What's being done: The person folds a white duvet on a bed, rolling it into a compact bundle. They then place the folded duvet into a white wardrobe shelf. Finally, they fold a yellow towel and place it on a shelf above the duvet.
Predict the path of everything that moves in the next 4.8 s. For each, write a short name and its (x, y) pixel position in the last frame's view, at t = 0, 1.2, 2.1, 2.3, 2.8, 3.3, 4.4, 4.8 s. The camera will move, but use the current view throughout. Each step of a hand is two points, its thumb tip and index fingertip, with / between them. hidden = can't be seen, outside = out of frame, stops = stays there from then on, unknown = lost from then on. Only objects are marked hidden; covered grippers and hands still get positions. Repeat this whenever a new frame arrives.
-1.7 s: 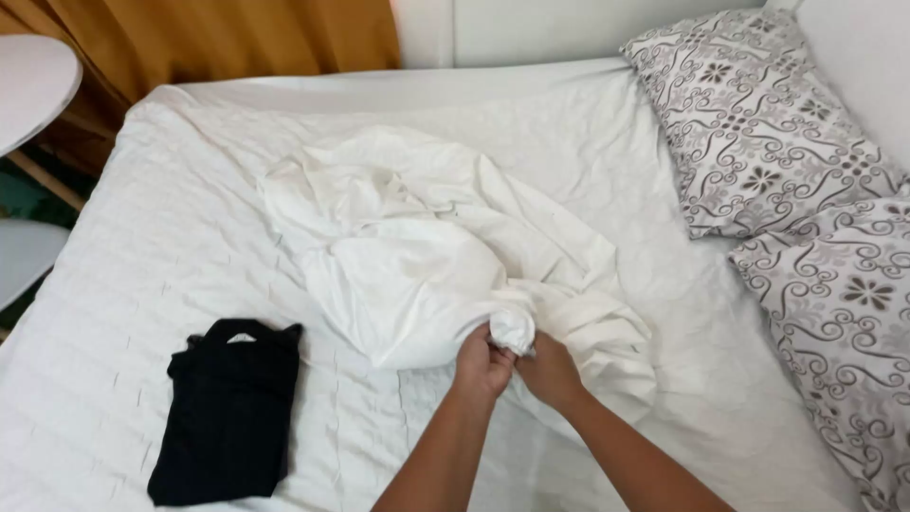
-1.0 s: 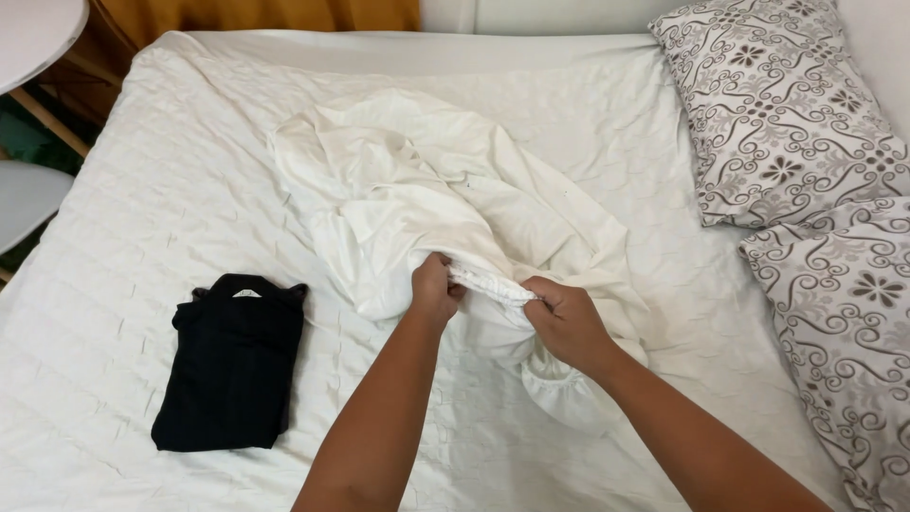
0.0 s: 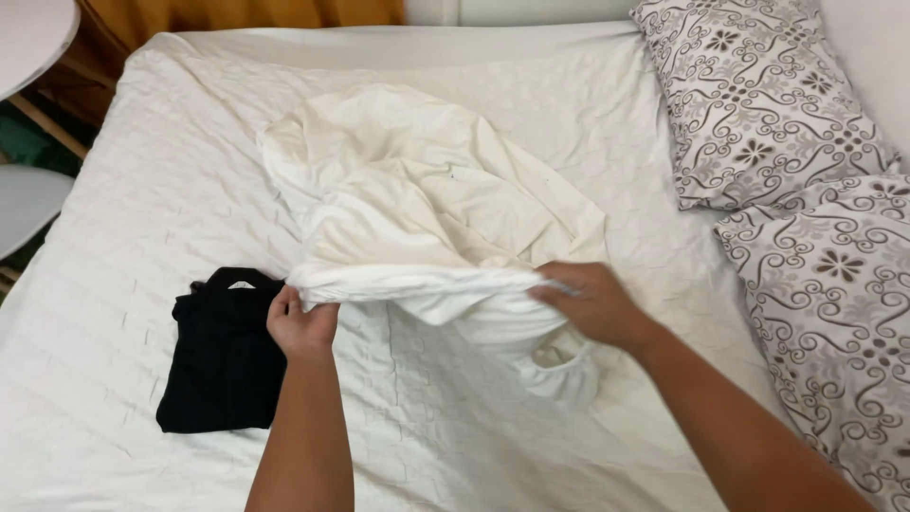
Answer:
white duvet with elastic edge: (441, 235) (449, 232) (462, 258) (471, 251) (466, 268) (468, 288) (494, 280) (504, 275)
left hand: (289, 290)/(296, 275) (378, 250)/(405, 238) (460, 312)/(510, 288) (474, 324)/(503, 310) (428, 250)/(439, 257) (436, 296)/(440, 268) (463, 290)/(461, 291) (492, 310)/(493, 299)
right hand: (533, 294)/(527, 284) (468, 337)/(455, 324) (510, 264)/(500, 278) (482, 282)/(485, 295) (504, 253)/(494, 243) (505, 308)/(498, 291) (527, 293)/(528, 283) (490, 339)/(512, 298)

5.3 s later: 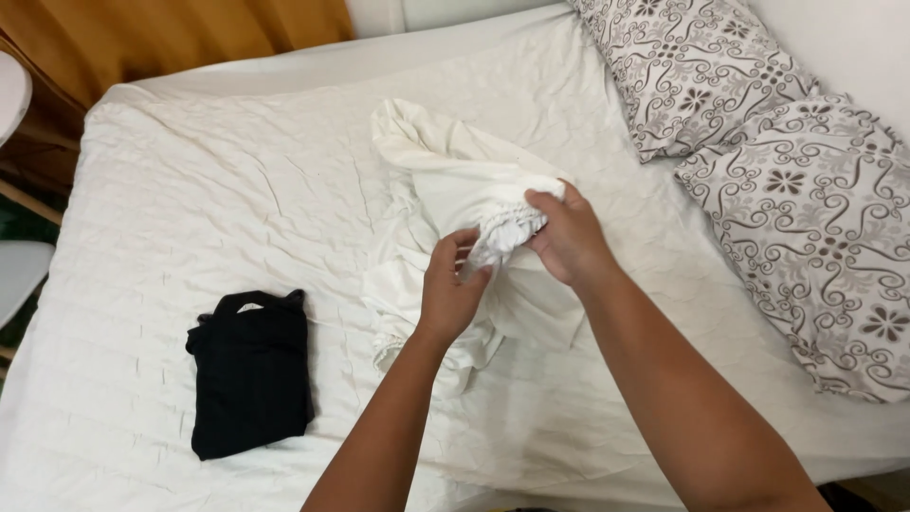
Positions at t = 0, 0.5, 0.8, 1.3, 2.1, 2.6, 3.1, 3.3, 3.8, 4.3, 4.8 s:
white duvet with elastic edge: (469, 228) (507, 195) (572, 167) (594, 163) (595, 164) (587, 171) (579, 173) (573, 172) (516, 183) (501, 180) (542, 147)
left hand: (490, 267)/(479, 233) (504, 247)/(494, 243) (500, 142)/(487, 132) (572, 184)/(563, 170) (554, 202)/(560, 186) (541, 222)/(550, 218) (532, 238)/(530, 225) (515, 222)/(509, 214) (536, 245)/(537, 229) (492, 216)/(488, 205) (406, 163)/(385, 125)
right hand: (531, 193)/(527, 182) (646, 114)/(612, 105) (755, 75)/(717, 60) (822, 110)/(790, 102) (818, 119)/(784, 105) (814, 122)/(781, 100) (826, 118)/(791, 96) (825, 144)/(808, 130) (546, 233)/(534, 184) (541, 175)/(544, 145) (626, 103)/(640, 81)

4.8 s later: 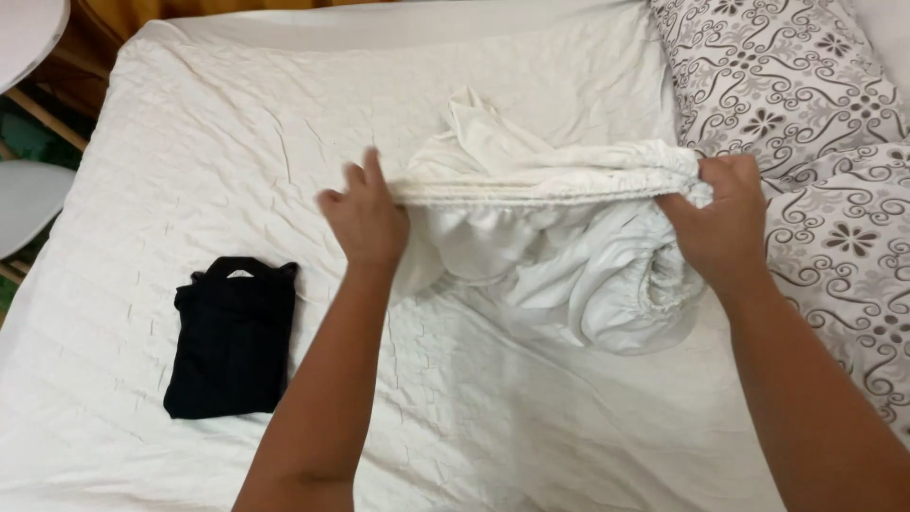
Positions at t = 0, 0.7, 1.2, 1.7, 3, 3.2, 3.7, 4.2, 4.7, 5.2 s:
white duvet with elastic edge: (547, 220) (538, 254) (527, 267) (533, 296) (542, 234) (536, 235) (513, 237) (520, 64) (505, 184) (504, 239)
left hand: (398, 204)/(380, 160) (492, 286)/(472, 240) (436, 275)/(420, 269) (436, 251)/(452, 258) (480, 193)/(516, 174) (481, 193)/(514, 177) (395, 190)/(411, 179) outside (359, 274)/(364, 250) (388, 331)/(387, 323)
right hand: (654, 193)/(677, 169) (599, 289)/(600, 268) (580, 371)/(589, 346) (589, 387)/(602, 344) (490, 346)/(521, 298) (513, 299)/(530, 295) (598, 270)/(585, 267) (687, 28)/outside (592, 305)/(580, 279) (592, 360)/(576, 344)

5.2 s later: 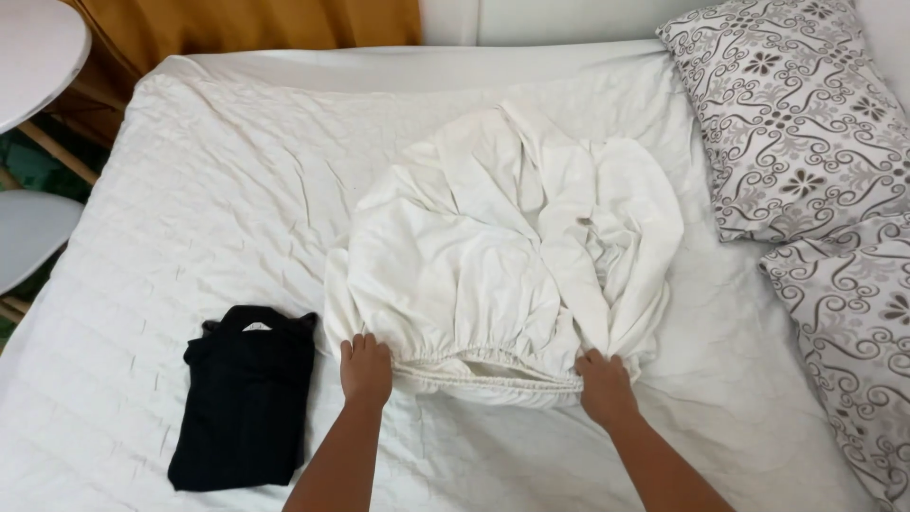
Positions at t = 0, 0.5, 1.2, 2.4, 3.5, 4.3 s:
white duvet with elastic edge: (498, 263) (495, 277) (520, 275) (530, 273) (538, 271) (542, 266)
left hand: (378, 367)/(376, 357) (378, 414)/(370, 410) (359, 389)/(354, 389) (600, 386)/(581, 327) (520, 407)/(527, 377) (504, 351)/(505, 339)
right hand: (595, 388)/(578, 371) (590, 422)/(575, 407) (735, 372)/(730, 363) (764, 318)/(730, 289) (740, 385)/(728, 379) (746, 299)/(737, 274)

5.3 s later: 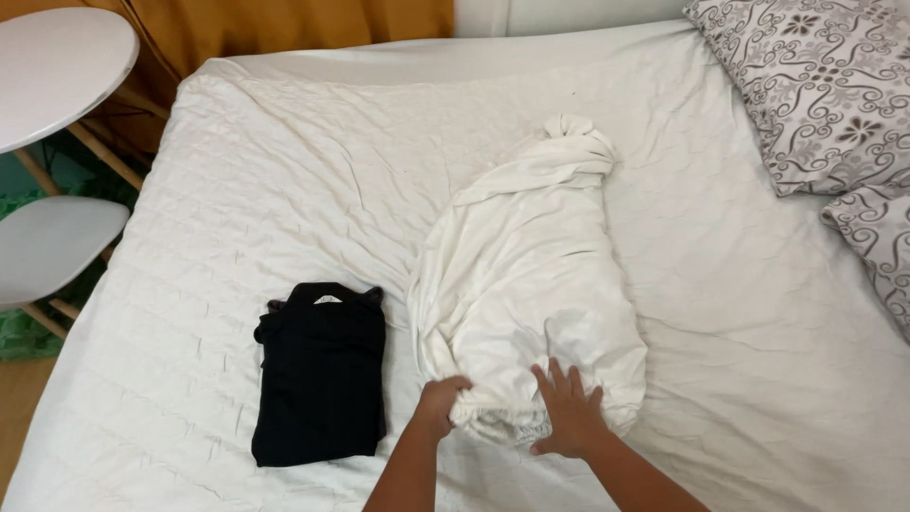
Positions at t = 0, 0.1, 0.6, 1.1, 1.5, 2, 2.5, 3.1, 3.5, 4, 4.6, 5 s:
white duvet with elastic edge: (529, 292) (526, 288) (519, 247) (455, 213) (575, 205) (681, 306) (679, 293) (661, 203) (570, 287) (593, 301) (629, 280) (618, 282)
left hand: (469, 382)/(470, 384) (471, 363)/(478, 362) (512, 266)/(523, 258) (415, 155)/(427, 126) (724, 162)/(673, 139) (591, 320)/(552, 306) (593, 327)/(627, 341) (516, 81)/(523, 47) (463, 321)/(467, 320) (485, 338)/(455, 341) (512, 330)/(506, 272) (458, 298)/(422, 261)
right hand: (533, 456)/(534, 368) (522, 457)/(535, 365) (546, 301)/(571, 262) (447, 257)/(442, 230) (680, 243)/(655, 224) (826, 374)/(800, 367) (805, 345)/(770, 326) (841, 294)/(801, 272) (742, 314)/(730, 290) (746, 326)/(778, 300) (576, 304)/(612, 250) (508, 322)/(540, 273)

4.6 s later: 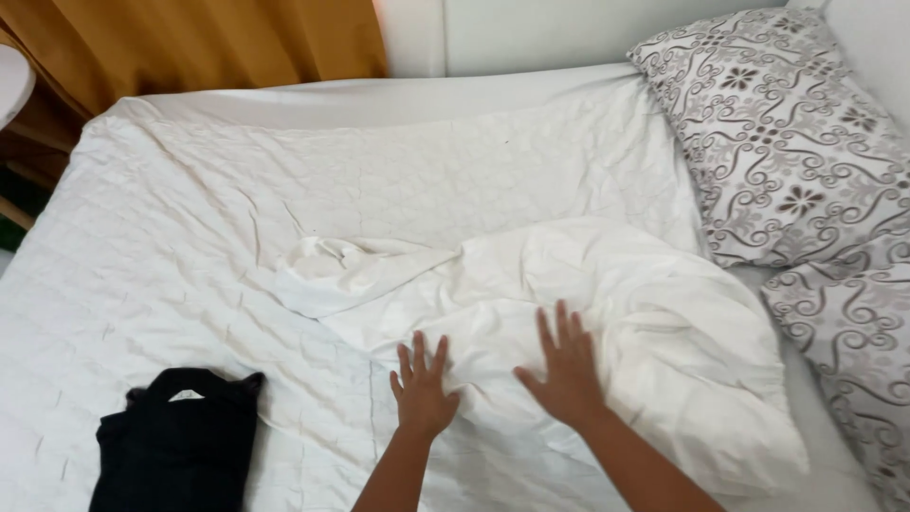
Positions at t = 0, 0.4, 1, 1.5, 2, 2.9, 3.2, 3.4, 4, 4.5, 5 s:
white duvet with elastic edge: (569, 334) (559, 335) (554, 341) (598, 343) (592, 338) (598, 334) (582, 337) (589, 340) (624, 352) (632, 358) (645, 345)
left hand: (456, 398)/(444, 336) (396, 370)/(355, 332) (356, 320)/(350, 318) (467, 367)/(488, 342) (489, 389)/(488, 341) (424, 333)/(422, 325) (429, 324)/(420, 302) (445, 321)/(427, 290) (583, 424)/(583, 390) (523, 386)/(484, 349) (577, 385)/(562, 323)
right hand: (516, 366)/(546, 306) (452, 388)/(483, 330) (458, 401)/(488, 346) (460, 390)/(489, 342) (484, 369)/(500, 356) (494, 344)/(513, 307) (476, 345)/(497, 315) (478, 338)/(493, 320) (574, 331)/(598, 298) (537, 351)/(563, 317) (618, 313)/(594, 321)

